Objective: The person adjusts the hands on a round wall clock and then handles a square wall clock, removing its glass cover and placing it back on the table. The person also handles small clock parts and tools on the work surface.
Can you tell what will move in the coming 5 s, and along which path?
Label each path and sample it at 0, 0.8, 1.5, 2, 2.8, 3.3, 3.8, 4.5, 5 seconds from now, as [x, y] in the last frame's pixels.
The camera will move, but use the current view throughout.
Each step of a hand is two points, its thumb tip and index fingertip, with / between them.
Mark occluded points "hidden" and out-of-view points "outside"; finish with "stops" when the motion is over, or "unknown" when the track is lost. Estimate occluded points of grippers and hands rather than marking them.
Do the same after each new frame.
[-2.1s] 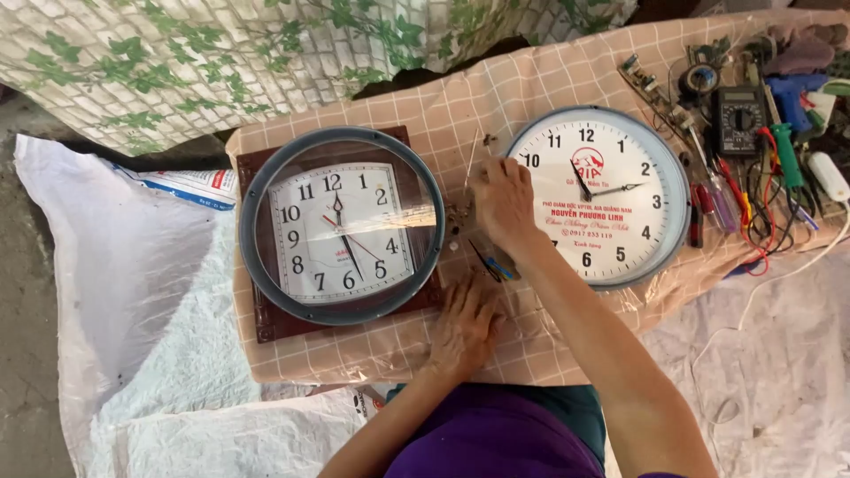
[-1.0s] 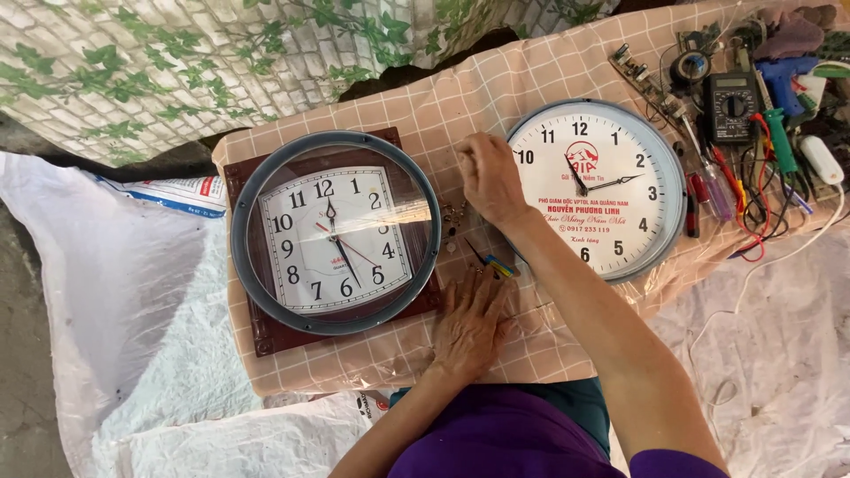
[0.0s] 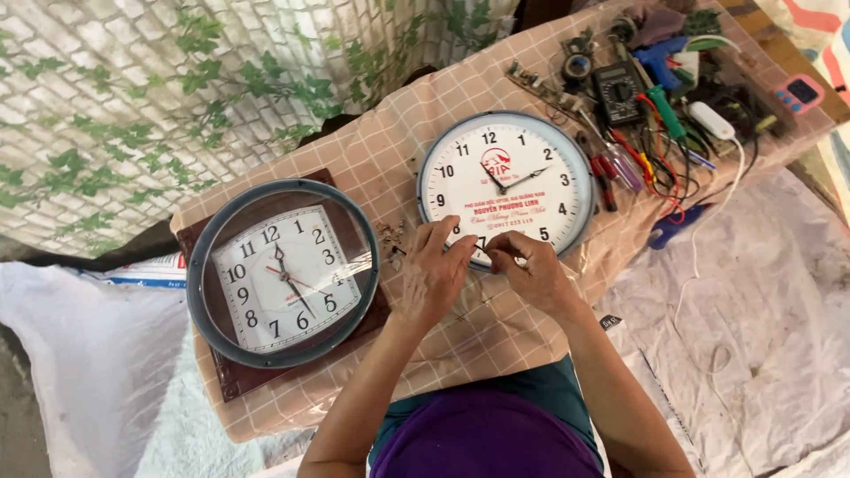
thin clock second hand: [483, 250] [532, 194] [524, 167] stops
left hand: [473, 246]/[474, 239] [500, 218]/[501, 220] [501, 202]/[501, 197] [493, 199]/[497, 198] [496, 200]/[497, 195] [497, 198]/[498, 195] stops
right hand: [491, 253]/[485, 250] [533, 216]/[531, 209] [513, 176]/[513, 180] [508, 177]/[510, 179] [509, 178]/[514, 174] [520, 190]/[504, 177] [523, 199]/[503, 188] [524, 199]/[510, 185] [526, 204]/[510, 189]

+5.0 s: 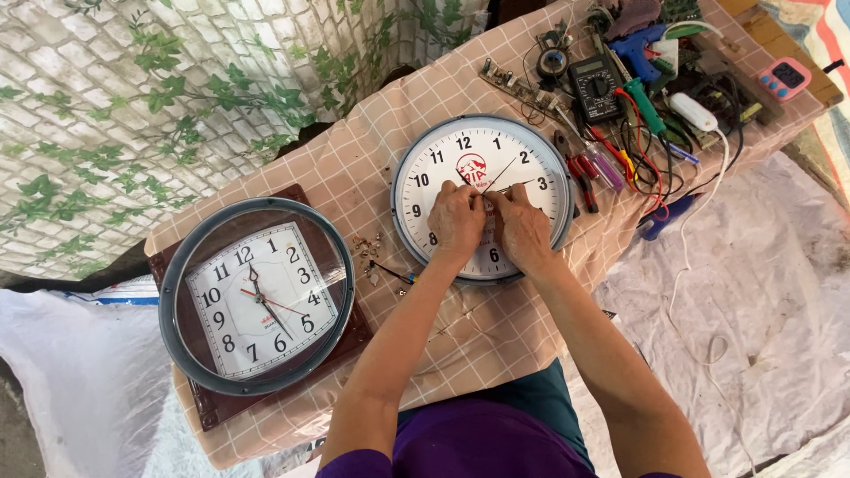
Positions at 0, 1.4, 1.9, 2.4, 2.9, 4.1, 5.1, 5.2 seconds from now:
thin clock second hand: [498, 177] [500, 180] [502, 181] [499, 186] [477, 197] stops
left hand: [477, 199]/[475, 198] [477, 197]/[477, 199] [478, 197]/[476, 198] [464, 202]/[465, 189] [438, 253]/[434, 236] [439, 256]/[432, 237] [452, 231]/[449, 216] [461, 218]/[459, 205]
right hand: [503, 211]/[486, 196] [498, 212]/[492, 201] [501, 211]/[493, 202] [500, 208]/[494, 195] [482, 199]/[479, 196] [483, 196]/[481, 201] [486, 207]/[473, 197] [491, 217]/[480, 205]

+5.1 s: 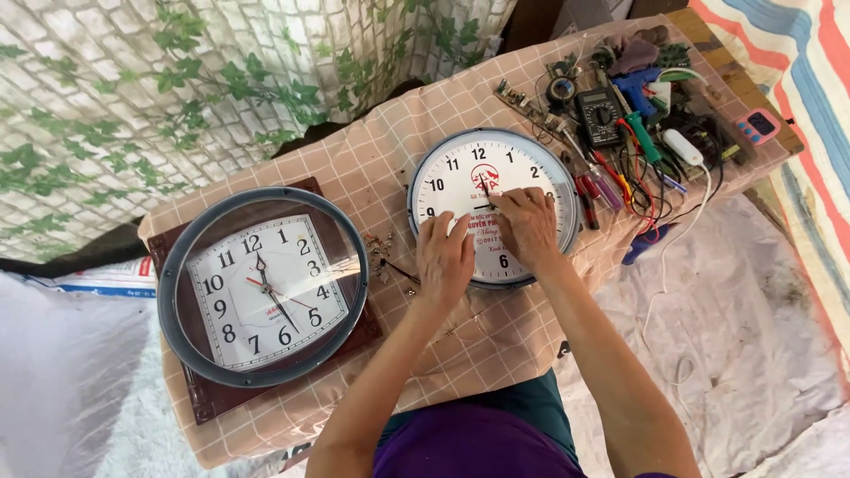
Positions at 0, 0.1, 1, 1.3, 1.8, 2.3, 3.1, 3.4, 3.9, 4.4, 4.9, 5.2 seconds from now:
thin clock second hand: [486, 206] [489, 204] [512, 186] stops
left hand: [471, 234]/[469, 219] [477, 222]/[476, 210] [481, 215]/[486, 208] [481, 215]/[484, 207] [447, 293]/[432, 268] [435, 319]/[425, 287] [429, 329]/[424, 307] [385, 328]/[371, 303] [376, 336]/[369, 310] [391, 342]/[381, 323] [391, 328]/[385, 311] [363, 257]/[361, 248]
right hand: [500, 214]/[489, 204] [506, 224]/[496, 211] [542, 303]/[536, 297] [542, 311]/[538, 306] [519, 316]/[509, 310] [449, 305]/[439, 303] [398, 272]/[385, 265] [400, 284]/[387, 275] [388, 320]/[366, 304] [370, 267]/[354, 243] [405, 298]/[395, 265] [425, 315]/[417, 291]

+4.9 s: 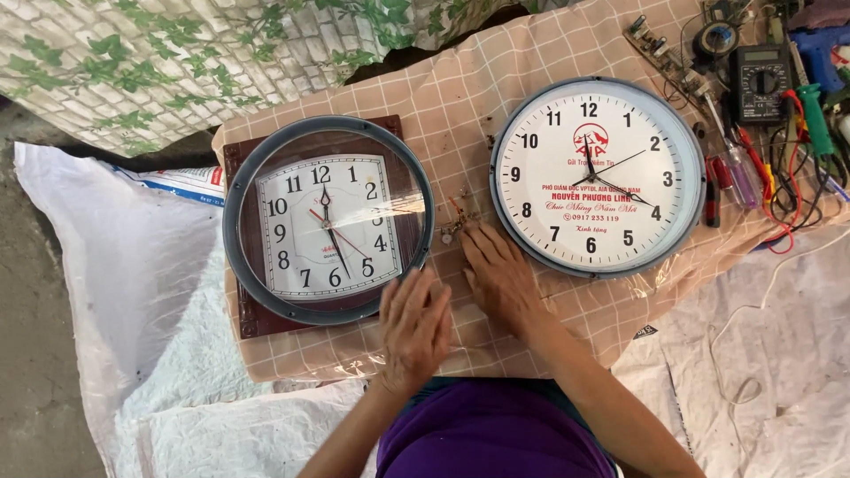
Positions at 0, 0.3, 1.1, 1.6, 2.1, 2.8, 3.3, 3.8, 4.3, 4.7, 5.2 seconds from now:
left hand: [450, 304]/[448, 287] [431, 220]/[431, 209] [459, 202]/[449, 190] [460, 197]/[449, 187] [443, 191]/[449, 194] [462, 201]/[466, 197] [468, 217]/[467, 215] [462, 243]/[472, 222] [474, 251]/[479, 250] [476, 255]/[481, 253] [470, 239]/[470, 235]
right hand: [466, 270]/[462, 233] [485, 293]/[482, 266] [496, 288]/[495, 271] [498, 288]/[495, 270] [500, 289]/[497, 272] [502, 289]/[498, 275] [499, 289]/[497, 274] [484, 286]/[483, 277] [488, 288]/[487, 272] [488, 291]/[491, 276] [499, 291]/[498, 278]

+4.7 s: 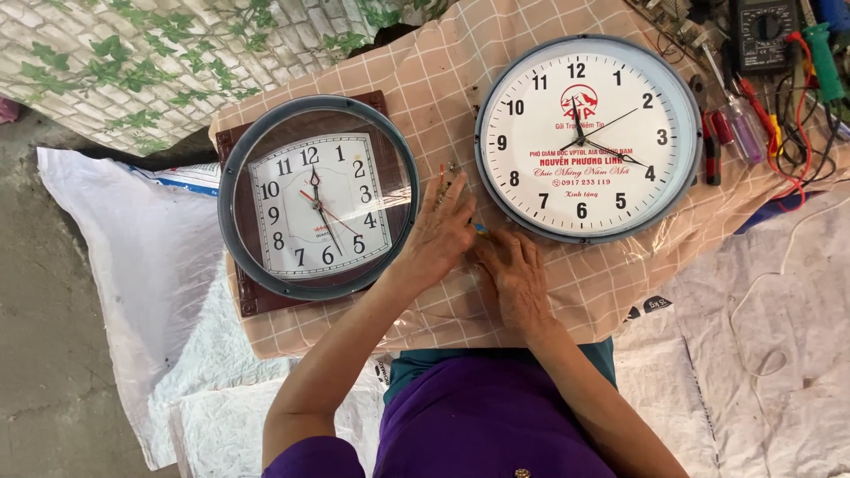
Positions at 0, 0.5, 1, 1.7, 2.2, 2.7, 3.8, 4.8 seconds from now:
tiny metal clock pin: hidden hidden hidden [489, 231] [526, 287] [542, 310] [558, 313] [558, 305]
left hand: [463, 231]/[468, 229] [460, 217]/[458, 212] [458, 223]/[458, 222] [491, 241]/[487, 235] [526, 292]/[524, 285] [550, 306]/[558, 293] [560, 320]/[548, 308] [560, 309]/[549, 300]
right hand: [474, 266]/[477, 251] [485, 265]/[484, 252] [482, 262]/[480, 247] [499, 251]/[500, 236] [540, 290]/[529, 286] [548, 319]/[544, 312] [570, 320]/[558, 310] [569, 304]/[557, 298]

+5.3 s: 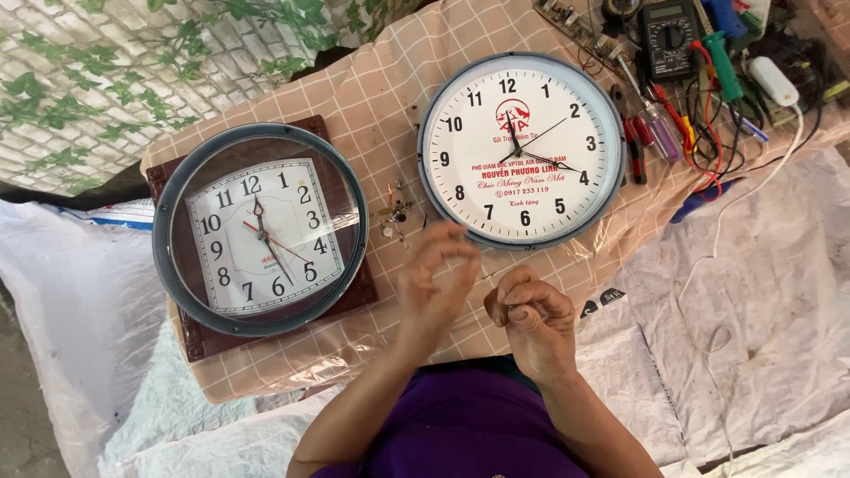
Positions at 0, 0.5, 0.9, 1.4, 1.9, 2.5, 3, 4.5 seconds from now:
tiny metal clock pin: [509, 312] [542, 194] [526, 147] [516, 146] [516, 144] [514, 142] [515, 141] [526, 143]
left hand: [478, 259]/[478, 259] [495, 164]/[500, 142] [509, 165]/[513, 147] [508, 170]/[511, 151] [509, 169]/[512, 151] [509, 171]/[512, 153] [508, 161]/[515, 153] [510, 161]/[515, 153]
right hand: [516, 308]/[510, 304] [545, 197]/[537, 193] [532, 147]/[529, 149] [524, 146]/[520, 144] [523, 142]/[519, 143] [524, 142]/[519, 141] [522, 141]/[516, 141] [536, 141]/[531, 136]

